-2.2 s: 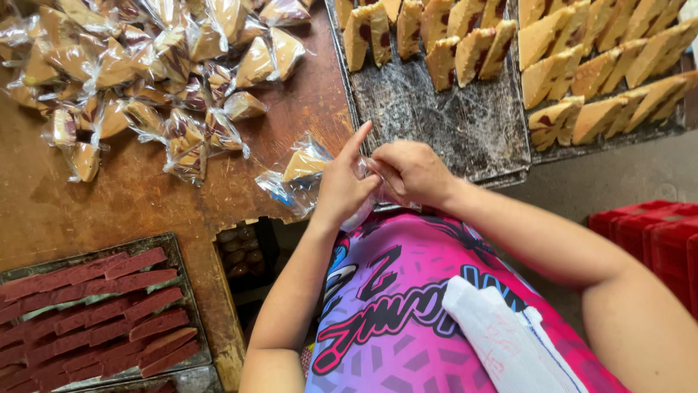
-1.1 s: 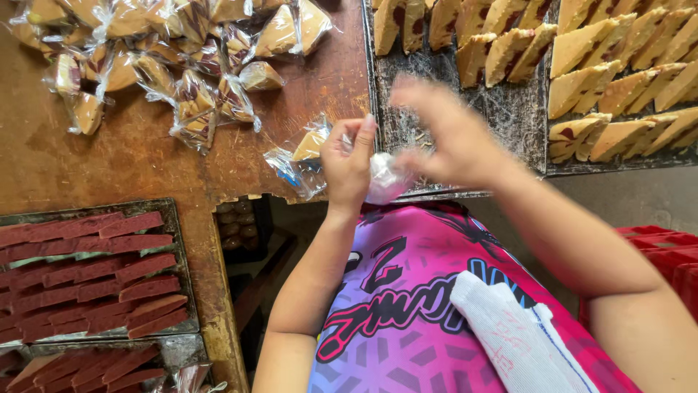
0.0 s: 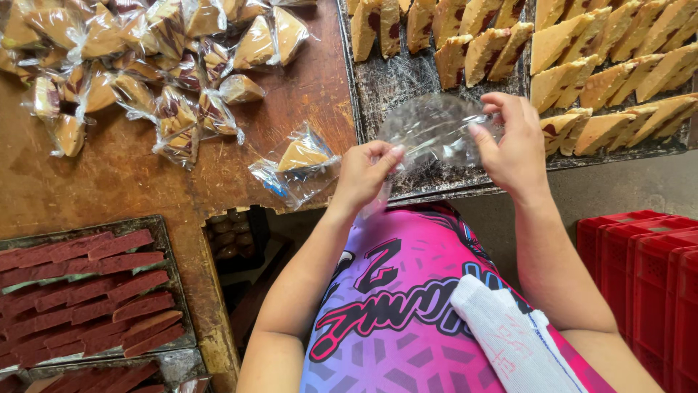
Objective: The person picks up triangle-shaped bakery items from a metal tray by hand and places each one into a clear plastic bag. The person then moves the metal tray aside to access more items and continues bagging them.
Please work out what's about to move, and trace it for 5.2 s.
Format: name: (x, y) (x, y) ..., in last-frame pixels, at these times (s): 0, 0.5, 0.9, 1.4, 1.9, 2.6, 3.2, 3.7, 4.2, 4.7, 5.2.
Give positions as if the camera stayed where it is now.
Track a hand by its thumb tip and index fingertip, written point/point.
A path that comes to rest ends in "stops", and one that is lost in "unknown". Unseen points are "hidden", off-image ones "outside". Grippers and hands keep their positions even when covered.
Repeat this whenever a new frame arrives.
triangular marbled cake slice: (452, 61) (452, 61) (452, 61) (442, 135) (410, 181) (402, 139) hidden hidden (415, 131) hidden hidden
clear plastic bag: (434, 136) (375, 158) (360, 150) (407, 162) (409, 172) (403, 146) (396, 164) (391, 179) (414, 128) hidden hidden
clear plastic bag: hidden hidden hidden hidden hidden hidden hidden hidden hidden (382, 185) (429, 173)
bunch of clear plastic bags: (373, 203) (358, 203) (346, 202) (331, 202) (300, 178) (363, 212) (367, 210) (368, 223) hidden hidden hidden
left hand: (404, 150)/(403, 157) (350, 148)/(345, 159) (338, 172)/(336, 140) (386, 166)/(398, 139) (395, 174)/(384, 155) (394, 172)/(387, 176) (407, 181)/(411, 141) (403, 185)/(392, 176) (383, 164)/(382, 160) (389, 173)/(379, 142) (403, 188)/(404, 180)
right hand: (476, 126)/(488, 101) (402, 169)/(396, 150) (412, 89)/(425, 52) (446, 160)/(463, 139) (424, 173)/(439, 170) (431, 168)/(422, 172) (395, 175)/(394, 170) (393, 169)/(399, 168) (421, 96)/(417, 104) (398, 173)/(396, 178) (440, 156)/(442, 149)

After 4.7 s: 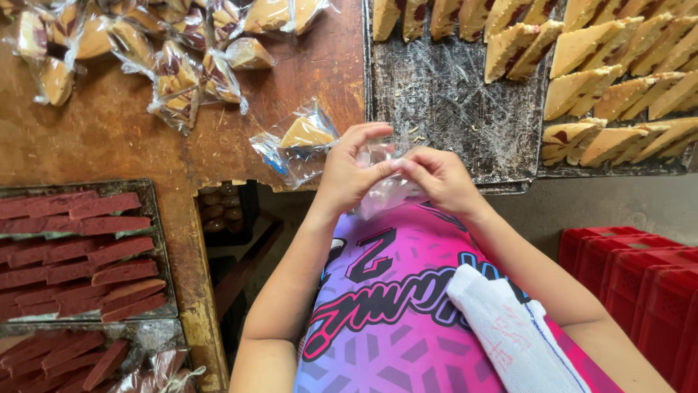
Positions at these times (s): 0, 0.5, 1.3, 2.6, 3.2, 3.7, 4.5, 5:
triangular marbled cake slice: (534, 49) (534, 49) (534, 49) (437, 117) (399, 143) (422, 162) (413, 176) (427, 149)
clear plastic bag: (387, 177) (435, 169) (389, 160) (399, 133) (407, 135) (417, 152) (410, 174) (409, 151)
bunch of clear plastic bags: hidden hidden (310, 215) (350, 184) hidden hidden (379, 197) (331, 158)
left hand: (396, 165)/(388, 133) (407, 182)/(409, 174) (366, 179)/(377, 162) (375, 139)/(384, 100) (390, 147)/(403, 107) (387, 151)/(382, 146) (403, 164)/(404, 159) (404, 156)/(406, 148)
right hand: (404, 166)/(401, 171) (448, 152)/(451, 146) (396, 165)/(388, 121) (438, 152)/(446, 128) (411, 167)/(418, 130) (416, 125)/(413, 120) (432, 182)/(433, 180) (412, 145)/(405, 146)

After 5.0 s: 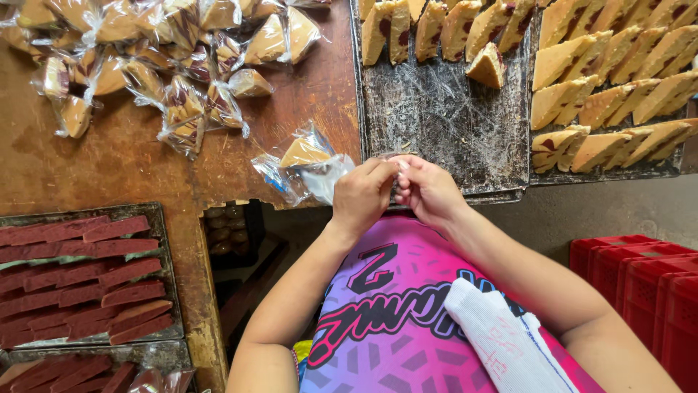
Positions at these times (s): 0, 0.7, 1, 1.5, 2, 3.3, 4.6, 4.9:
triangular marbled cake slice: (412, 168) (427, 137) hidden hidden hidden hidden hidden hidden
clear plastic bag: (399, 169) (427, 129) hidden hidden hidden hidden hidden hidden
clear plastic bag: hidden hidden hidden hidden hidden hidden (428, 156) (413, 150)
bunch of clear plastic bags: (325, 180) hidden hidden hidden hidden hidden (370, 202) (332, 178)
left hand: (394, 175)/(396, 167) (390, 189)/(384, 175) (380, 184)/(371, 169) (400, 194)/(393, 178) (396, 190)/(393, 179) (404, 201)/(394, 186) (396, 164)/(391, 135) (406, 157)/(396, 155)
right hand: (402, 163)/(395, 165) (443, 86)/(447, 115) (436, 68)/(434, 74) (387, 152)/(405, 135) (405, 149)/(418, 147) (693, 37)/outside (453, 138)/(445, 139) (428, 160)/(427, 141)

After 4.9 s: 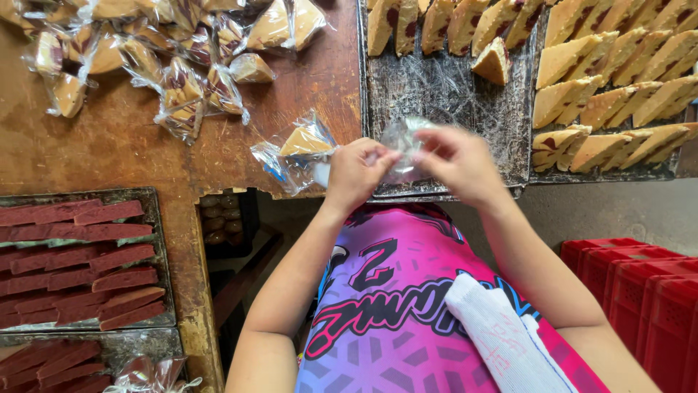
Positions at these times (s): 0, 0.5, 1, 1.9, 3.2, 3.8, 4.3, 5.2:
triangular marbled cake slice: (492, 63) (492, 63) (494, 63) (390, 188) (388, 194) (397, 207) hidden hidden
clear plastic bag: (405, 151) (395, 147) (380, 154) (391, 177) (386, 188) (397, 200) hidden hidden
clear plastic bag: hidden hidden hidden hidden hidden hidden (377, 191) (440, 173)
bunch of clear plastic bags: (321, 174) (326, 179) (317, 176) (300, 169) hidden (372, 230) (372, 223) (371, 213)
left hand: (397, 157)/(387, 154) (381, 173)/(393, 170) (354, 160)/(363, 132) (372, 187)/(365, 174) (377, 178)/(375, 128) (394, 186)/(386, 184) (370, 150)/(366, 142) (404, 183)/(407, 160)
right hand: (419, 161)/(419, 142) (412, 127)/(405, 113) (490, 56)/(500, 50) (400, 167)/(423, 166) (374, 171)/(375, 169) (395, 180)/(396, 184) (399, 153)/(396, 112) (465, 138)/(465, 129)

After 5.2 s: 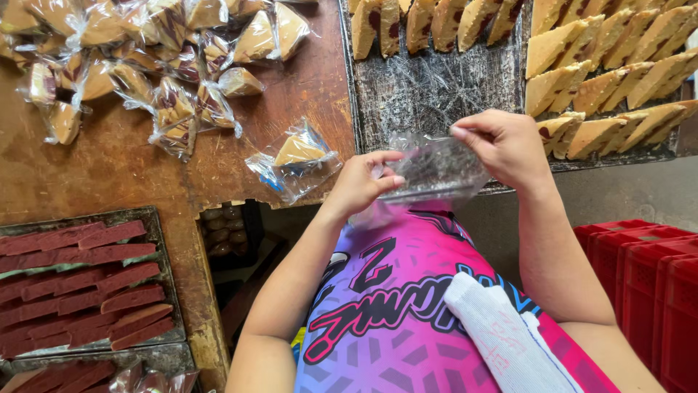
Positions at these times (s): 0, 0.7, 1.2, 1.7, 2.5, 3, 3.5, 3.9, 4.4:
triangular marbled cake slice: (506, 20) (506, 20) (496, 21) (450, 86) (392, 185) (399, 155) (388, 185) (382, 190) hidden
clear plastic bag: (433, 171) (397, 159) (372, 150) (405, 154) (393, 176) (402, 159) (388, 191) stops
bunch of clear plastic bags: (369, 216) hidden hidden (330, 203) (289, 185) (370, 217) (368, 211) hidden hidden
left hand: (399, 184)/(401, 160) (378, 159)/(377, 157) (346, 182)/(346, 154) (382, 171)/(392, 142) (377, 180)/(369, 161) (377, 185)/(387, 182) (377, 165)/(376, 179) (377, 179)/(367, 134) (401, 199)/(389, 194)
right hand: (454, 135)/(454, 126) (414, 170)/(410, 153) outside (461, 98)/(475, 85) (405, 176)/(421, 175) (421, 181)/(412, 188) (418, 181)/(413, 181) (375, 162)/(377, 160) (391, 185)/(398, 187)

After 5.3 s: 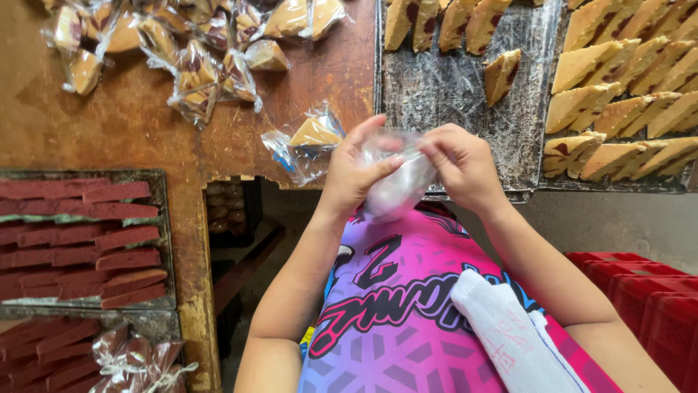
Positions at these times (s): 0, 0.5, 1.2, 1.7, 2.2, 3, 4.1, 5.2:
triangular marbled cake slice: (501, 76) (501, 76) (501, 76) (501, 76) (501, 76) (497, 76) (426, 183) (443, 208)
clear plastic bag: (396, 172) (412, 183) (427, 191) (425, 190) (414, 168) (379, 157) (420, 176) (417, 202)
bunch of clear plastic bags: hidden hidden (383, 211) (373, 212) (375, 221) hidden (314, 171) (380, 226)
left hand: (398, 162)/(385, 125) (367, 146)/(361, 158) (390, 140)/(411, 170) (386, 139)/(397, 157) (416, 176)/(403, 171) (362, 175)/(367, 140) (403, 179)/(392, 162) (412, 195)/(411, 191)
right hand: (423, 149)/(422, 150) (438, 140)/(430, 149) (436, 169)/(428, 157) (432, 166)/(429, 156) (416, 167)/(417, 160) (478, 63)/(502, 31) (433, 174)/(450, 176) (435, 212)/(435, 209)

